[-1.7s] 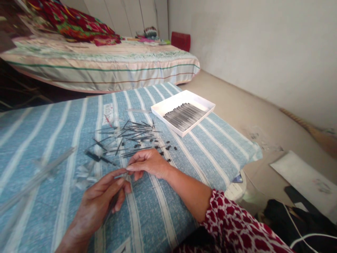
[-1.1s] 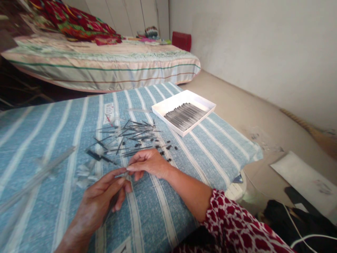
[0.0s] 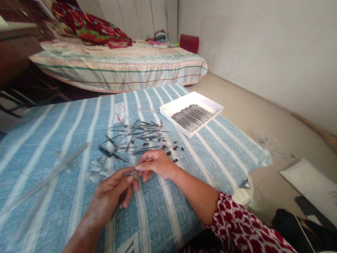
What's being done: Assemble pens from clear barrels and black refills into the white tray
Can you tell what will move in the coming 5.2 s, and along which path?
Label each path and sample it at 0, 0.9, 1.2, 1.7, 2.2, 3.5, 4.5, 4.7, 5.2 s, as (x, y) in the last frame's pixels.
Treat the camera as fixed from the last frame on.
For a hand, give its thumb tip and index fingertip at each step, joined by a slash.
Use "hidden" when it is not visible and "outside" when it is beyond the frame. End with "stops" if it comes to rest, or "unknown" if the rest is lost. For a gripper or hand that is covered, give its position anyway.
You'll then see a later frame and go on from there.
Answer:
clear pen with black refill: (129, 174) (131, 180) (131, 181) (130, 183) (126, 191) (131, 184) (134, 182) (135, 182) (143, 180)
left hand: (134, 177)/(137, 170) (136, 179)/(139, 177) (136, 179)/(139, 178) (136, 180)/(138, 180) (135, 184)/(137, 189) (141, 185)/(141, 178) (147, 182)/(145, 179) (147, 182)/(145, 182) (152, 182)/(148, 177)
right hand: (134, 170)/(137, 169) (133, 173)/(138, 172) (133, 172)/(138, 174) (135, 177)/(137, 175) (136, 182)/(138, 179) (137, 174)/(148, 182) (136, 177)/(150, 180) (138, 175)/(155, 181) (155, 177)/(159, 174)

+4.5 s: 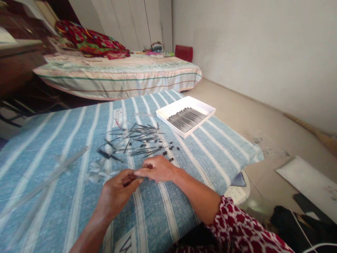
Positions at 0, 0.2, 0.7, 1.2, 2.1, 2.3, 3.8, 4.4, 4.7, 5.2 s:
clear pen with black refill: (132, 179) (133, 179) (140, 177) (139, 174) (138, 174) (137, 173) (139, 173) (139, 173) (139, 173) (132, 177)
left hand: (144, 179)/(142, 177) (144, 179)/(142, 179) (148, 179)/(145, 175) (145, 176)/(144, 168) stops
right hand: (133, 174)/(147, 178) (136, 173)/(152, 179) (151, 172)/(155, 171) (233, 197)/(231, 189) (228, 194)/(228, 185) (228, 196)/(228, 186) (238, 194)/(239, 182) (234, 197)/(233, 183) (235, 197)/(234, 184) (214, 223)/(215, 228)

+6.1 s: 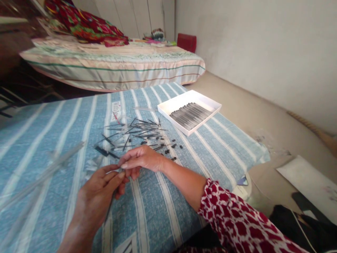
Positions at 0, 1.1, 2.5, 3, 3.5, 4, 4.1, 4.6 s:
clear pen with black refill: (115, 188) (127, 174) (128, 174) (120, 195) (133, 169) (133, 169) (132, 168) (131, 164)
left hand: (127, 172)/(123, 168) (132, 176)/(125, 165) (128, 188)/(126, 195) (126, 185)/(129, 192) (85, 186)/(92, 185) (96, 188)/(106, 182) (97, 188)/(104, 183) (106, 186)/(110, 180)
right hand: (121, 170)/(117, 168) (126, 169)/(130, 170) (131, 159)/(137, 163) (125, 171)/(128, 175) (137, 158)/(138, 159) (139, 157)/(138, 158) stops

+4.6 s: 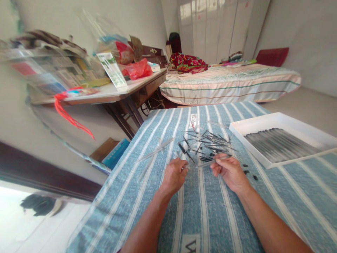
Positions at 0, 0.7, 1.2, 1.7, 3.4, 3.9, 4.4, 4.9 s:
small clear pen tip: (187, 167) (195, 169) (197, 169) (197, 170) hidden hidden hidden hidden
left hand: (186, 170)/(188, 167) (193, 174)/(194, 174) (196, 171)/(197, 174) (198, 171)/(196, 175) (200, 167)/(198, 167) (200, 169)/(199, 168) (198, 168)/(197, 168) (184, 163)/(185, 162)
right hand: (216, 160)/(214, 158) (215, 161)/(213, 160) (214, 163)/(213, 163) (212, 165)/(211, 166) unknown

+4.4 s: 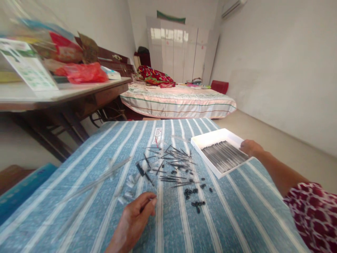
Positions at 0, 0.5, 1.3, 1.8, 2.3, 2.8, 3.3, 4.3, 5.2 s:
empty clear pen barrel: (77, 212) (77, 212) hidden hidden hidden hidden (72, 241) (77, 242) (81, 240)
left hand: (156, 200)/(157, 198) (139, 196)/(141, 194) (102, 197)/(103, 186) (104, 198)/(107, 190) (105, 200)/(109, 195) (107, 202)/(112, 198) (111, 201)/(117, 197) (124, 196)/(128, 190) (126, 198)/(127, 198)
right hand: (241, 148)/(242, 149) (206, 159)/(205, 160) (165, 201)/(163, 206) (166, 200)/(163, 205) stops

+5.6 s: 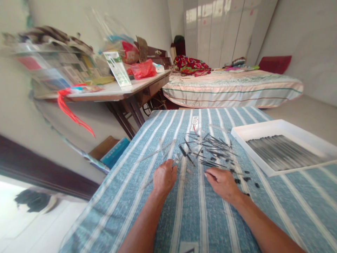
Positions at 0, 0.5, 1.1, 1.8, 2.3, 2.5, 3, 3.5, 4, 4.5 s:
empty clear pen barrel: (151, 183) (151, 183) (153, 180) (155, 177) stops
left hand: (174, 166)/(173, 168) (174, 167)/(172, 168) (179, 169)/(177, 171) (186, 174)/(186, 174) (188, 173)/(187, 173) (190, 172)/(188, 173) (191, 172)/(191, 172) (191, 173)/(192, 171) (189, 172)/(190, 174) (186, 169)/(188, 175)
right hand: (207, 174)/(205, 178) (207, 173)/(206, 179) (207, 174)/(206, 178) (207, 173)/(206, 178) (223, 159)/(220, 158) (226, 158)/(223, 156) (225, 160)/(221, 160) (217, 159)/(214, 158) stops

